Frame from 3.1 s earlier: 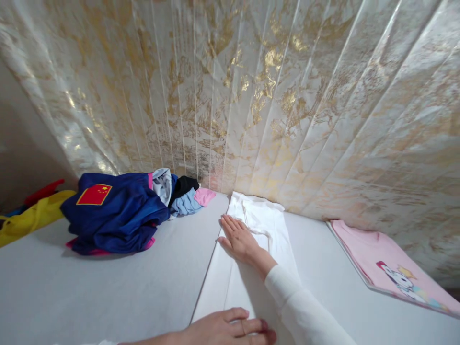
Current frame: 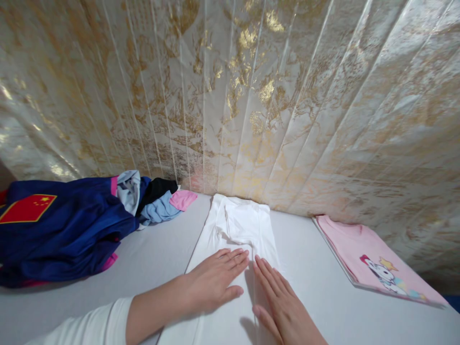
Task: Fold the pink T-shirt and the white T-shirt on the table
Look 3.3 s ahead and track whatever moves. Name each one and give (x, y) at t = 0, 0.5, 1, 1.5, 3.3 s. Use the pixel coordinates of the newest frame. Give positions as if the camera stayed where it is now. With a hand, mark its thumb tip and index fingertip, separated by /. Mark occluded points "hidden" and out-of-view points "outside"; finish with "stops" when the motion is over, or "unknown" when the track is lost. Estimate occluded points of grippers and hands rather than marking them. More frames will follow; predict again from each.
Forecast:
left hand: (240, 293)/(250, 261) (249, 294)/(258, 262) (262, 310)/(269, 276) (265, 321)/(274, 286) (178, 321)/(174, 325)
right hand: (255, 308)/(257, 269) (255, 308)/(257, 270) (256, 232)/(258, 219) (256, 228)/(262, 216) unknown

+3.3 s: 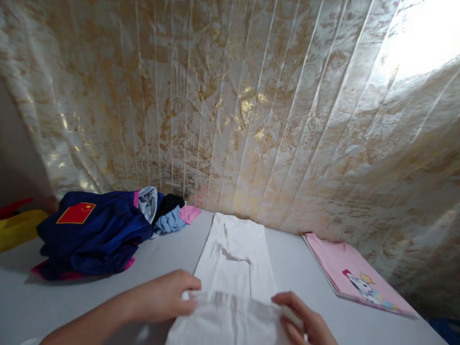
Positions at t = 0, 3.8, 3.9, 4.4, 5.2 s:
white T-shirt: (234, 283) (239, 264) stops
left hand: (191, 306)/(188, 310) (256, 323)/(268, 300) (258, 298)/(266, 273) (266, 299)/(263, 290) (264, 291)/(258, 287)

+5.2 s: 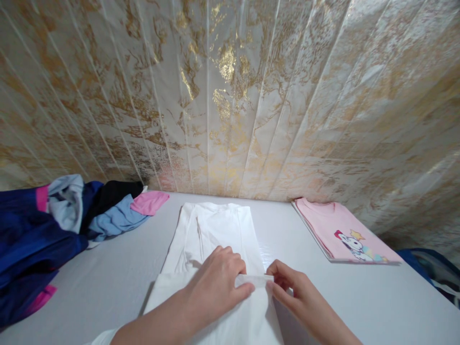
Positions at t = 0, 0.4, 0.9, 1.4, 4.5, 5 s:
white T-shirt: (213, 271) (214, 273) (212, 272) (211, 271) (214, 282) (214, 278)
left hand: (250, 288)/(241, 286) (240, 280)/(245, 282) (261, 316)/(261, 314) outside unknown
right hand: (266, 280)/(271, 287) (264, 277)/(263, 260) (268, 275)/(264, 263) (266, 277)/(259, 267) (179, 275)/(160, 277) (219, 339)/(225, 292)

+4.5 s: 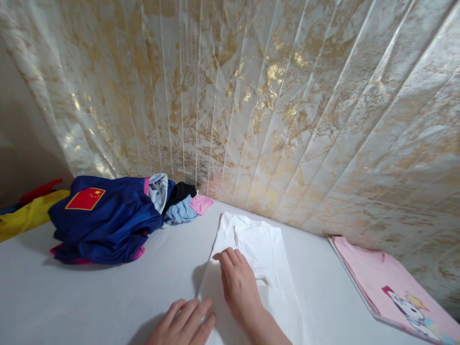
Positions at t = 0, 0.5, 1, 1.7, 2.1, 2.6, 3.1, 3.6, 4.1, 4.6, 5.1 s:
white T-shirt: (253, 283) (250, 281) (250, 281) (250, 281) (250, 273) (249, 274) (248, 278) (247, 286) stops
right hand: (226, 266)/(213, 262) (248, 339)/(260, 296) (273, 325)/(284, 288) (322, 312)/(313, 294) (318, 332)/(310, 307) outside/(308, 316) (332, 343)/(320, 314) (327, 344)/(309, 306) (278, 333)/(278, 298) (259, 330)/(266, 293) (254, 328)/(256, 288)

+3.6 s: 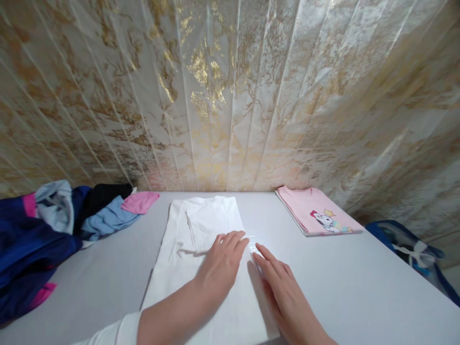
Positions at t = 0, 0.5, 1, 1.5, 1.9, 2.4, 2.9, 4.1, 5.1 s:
white T-shirt: (203, 266) (203, 266) (203, 266) (203, 266) (199, 257) (197, 259) (200, 260) (196, 260) (197, 252)
left hand: (239, 254)/(250, 245) (225, 329)/(236, 299) (186, 339)/(199, 286) (178, 337)/(188, 282) (174, 329)/(190, 300) (172, 332)/(188, 304) (155, 342)/(168, 293) (172, 306)/(177, 257) (161, 264)/(177, 260)
right hand: (269, 277)/(253, 257) (234, 290)/(228, 263) (219, 296)/(216, 264) (215, 297)/(209, 264) (165, 271)/(157, 273) (158, 273)/(157, 278) (166, 262)/(154, 263) (221, 288)/(220, 254) (195, 248)/(187, 252)

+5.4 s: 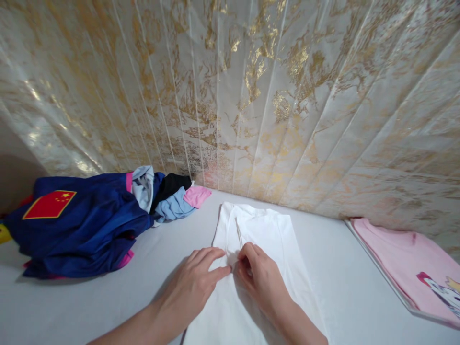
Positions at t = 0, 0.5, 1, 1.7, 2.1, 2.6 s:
left hand: (208, 275)/(231, 272) (212, 271)/(233, 260) (205, 274)/(232, 268) (201, 279)/(230, 269) (212, 270)/(234, 258) (265, 278)/(268, 280)
right hand: (245, 263)/(240, 265) (239, 265)/(233, 270) (243, 264)/(224, 261) (242, 259)/(227, 241) (299, 267)/(285, 260) (282, 279)/(275, 279)

